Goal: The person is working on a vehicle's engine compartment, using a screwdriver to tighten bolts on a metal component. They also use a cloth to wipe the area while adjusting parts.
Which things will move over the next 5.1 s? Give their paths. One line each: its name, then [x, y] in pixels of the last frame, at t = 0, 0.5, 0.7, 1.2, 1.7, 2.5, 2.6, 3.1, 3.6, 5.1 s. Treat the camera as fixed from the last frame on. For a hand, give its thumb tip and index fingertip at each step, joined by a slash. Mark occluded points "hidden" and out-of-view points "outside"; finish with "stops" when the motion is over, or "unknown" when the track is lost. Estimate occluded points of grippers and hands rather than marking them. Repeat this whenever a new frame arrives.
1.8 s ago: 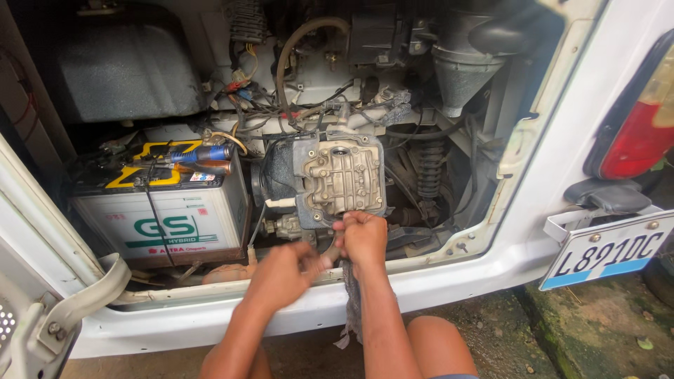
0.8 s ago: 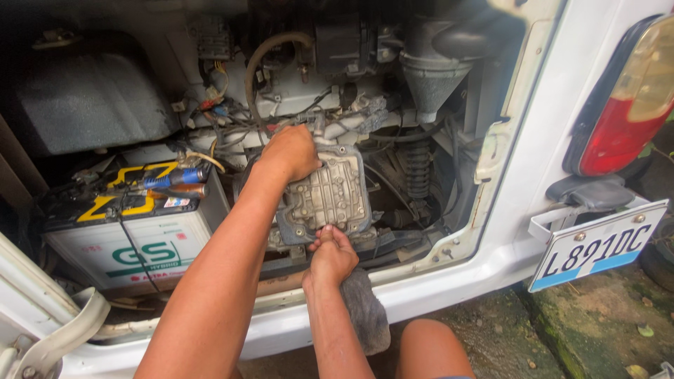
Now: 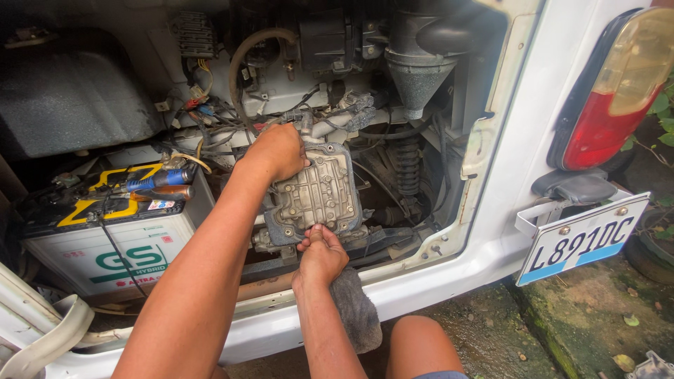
left hand: [305, 165]/[298, 157] [305, 165]/[299, 158] [305, 166]/[299, 159] [306, 166]/[301, 158] [306, 163]/[301, 158] [301, 154]/[293, 148] [304, 156]/[294, 154] [307, 157]/[293, 150] [304, 159]/[292, 154] [188, 203]/[192, 187]

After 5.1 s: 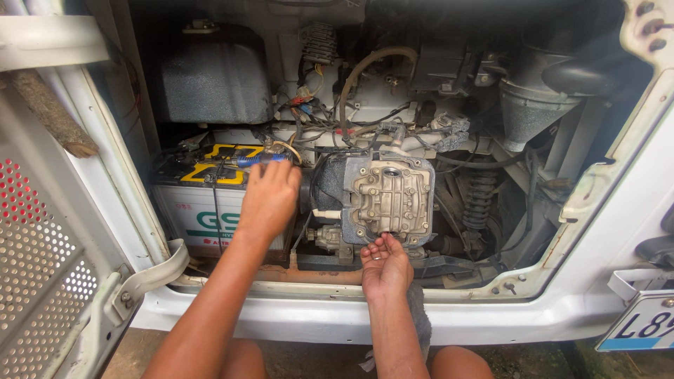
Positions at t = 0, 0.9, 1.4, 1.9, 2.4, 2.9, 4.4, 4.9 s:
amber-handled screwdriver: hidden [310, 203] [323, 195] [329, 193] [329, 193] [324, 192] [304, 195] [305, 199]
left hand: [289, 186]/[295, 172] [299, 210]/[290, 195] [313, 203]/[304, 188] [317, 201]/[310, 182] [314, 199]/[312, 183] [314, 195]/[305, 195] [294, 201]/[289, 192] [298, 205]/[291, 196]
right hand: [389, 234]/[385, 235] [405, 241]/[409, 249] [391, 246]/[400, 258] stops

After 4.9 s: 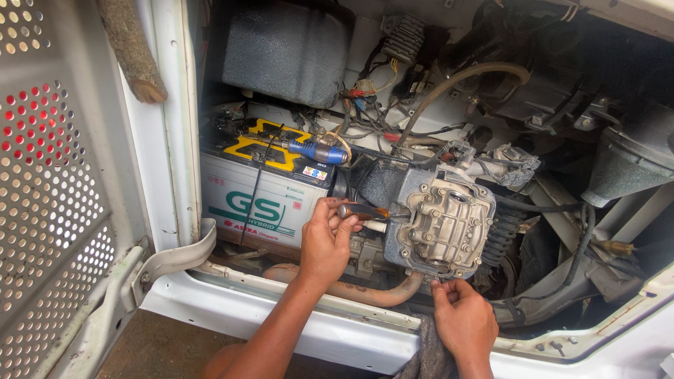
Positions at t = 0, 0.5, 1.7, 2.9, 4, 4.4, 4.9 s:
amber-handled screwdriver: [365, 212] [390, 214] stops
left hand: [355, 217]/[349, 204] [384, 218]/[367, 216] [378, 213]/[368, 200] [378, 214]/[367, 200] [378, 214]/[365, 204] stops

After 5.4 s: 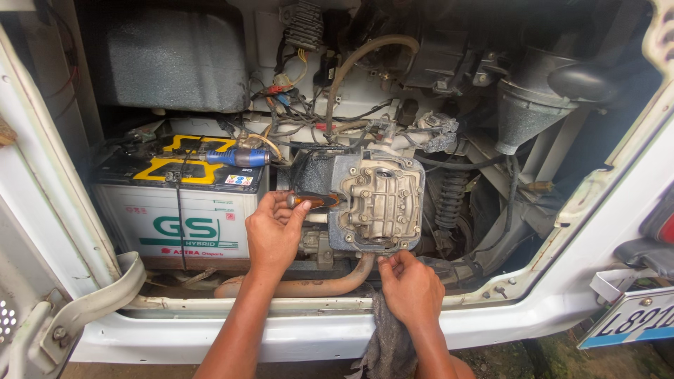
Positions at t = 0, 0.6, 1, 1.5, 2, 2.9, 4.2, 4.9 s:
amber-handled screwdriver: [317, 199] [281, 201] [169, 210] [235, 180] [229, 176] [218, 170] stops
left hand: [306, 202]/[294, 196] [264, 200]/[256, 189] [179, 222]/[163, 200] [267, 202]/[296, 182] [255, 181]/[259, 160] [381, 165]/[372, 153] [389, 171]/[373, 156] [388, 168]/[373, 154]
right hand: [381, 259]/[391, 268] [381, 261]/[390, 271] [379, 260]/[388, 268] [378, 263]/[387, 270] [379, 263]/[387, 271] [381, 264]/[389, 271] [381, 238]/[380, 237] [385, 240]/[383, 241]

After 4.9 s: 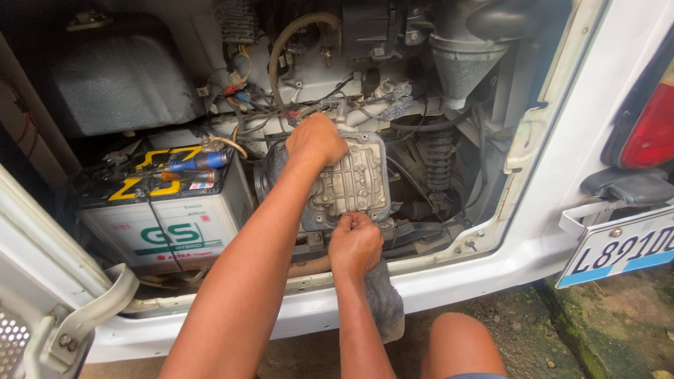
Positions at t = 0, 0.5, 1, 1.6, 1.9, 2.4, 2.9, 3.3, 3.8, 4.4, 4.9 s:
left hand: [338, 145]/[324, 134] [345, 147]/[328, 137] [340, 223]/[347, 220] [344, 214]/[347, 215] [343, 215]/[347, 216] [343, 215]/[347, 216] [348, 217]/[349, 215] [343, 216]/[345, 214] stops
right hand: [347, 215]/[347, 216] [350, 221]/[349, 222] [378, 219]/[380, 216] [377, 221]/[379, 220] [376, 221]/[380, 220] [378, 223]/[380, 218] [375, 223]/[379, 219] [378, 223]/[381, 218] stops

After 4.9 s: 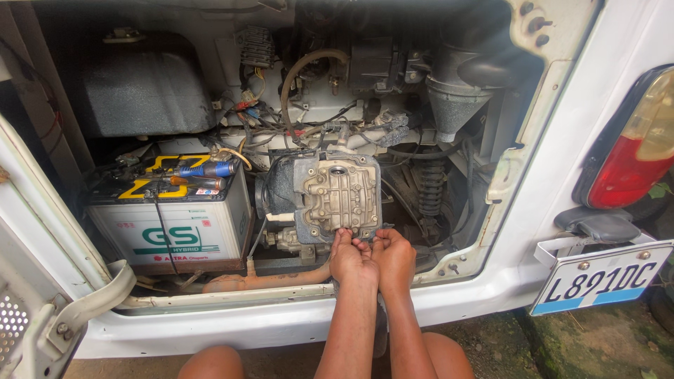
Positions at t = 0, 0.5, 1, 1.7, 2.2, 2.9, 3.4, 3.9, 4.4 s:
left hand: [342, 230]/[341, 227] [342, 230]/[342, 229] [341, 231]/[342, 229] [342, 232]/[343, 230] [292, 194]/[311, 213] [341, 175]/[341, 164] [340, 172]/[336, 155] [342, 174]/[340, 161] [345, 168]/[338, 156]

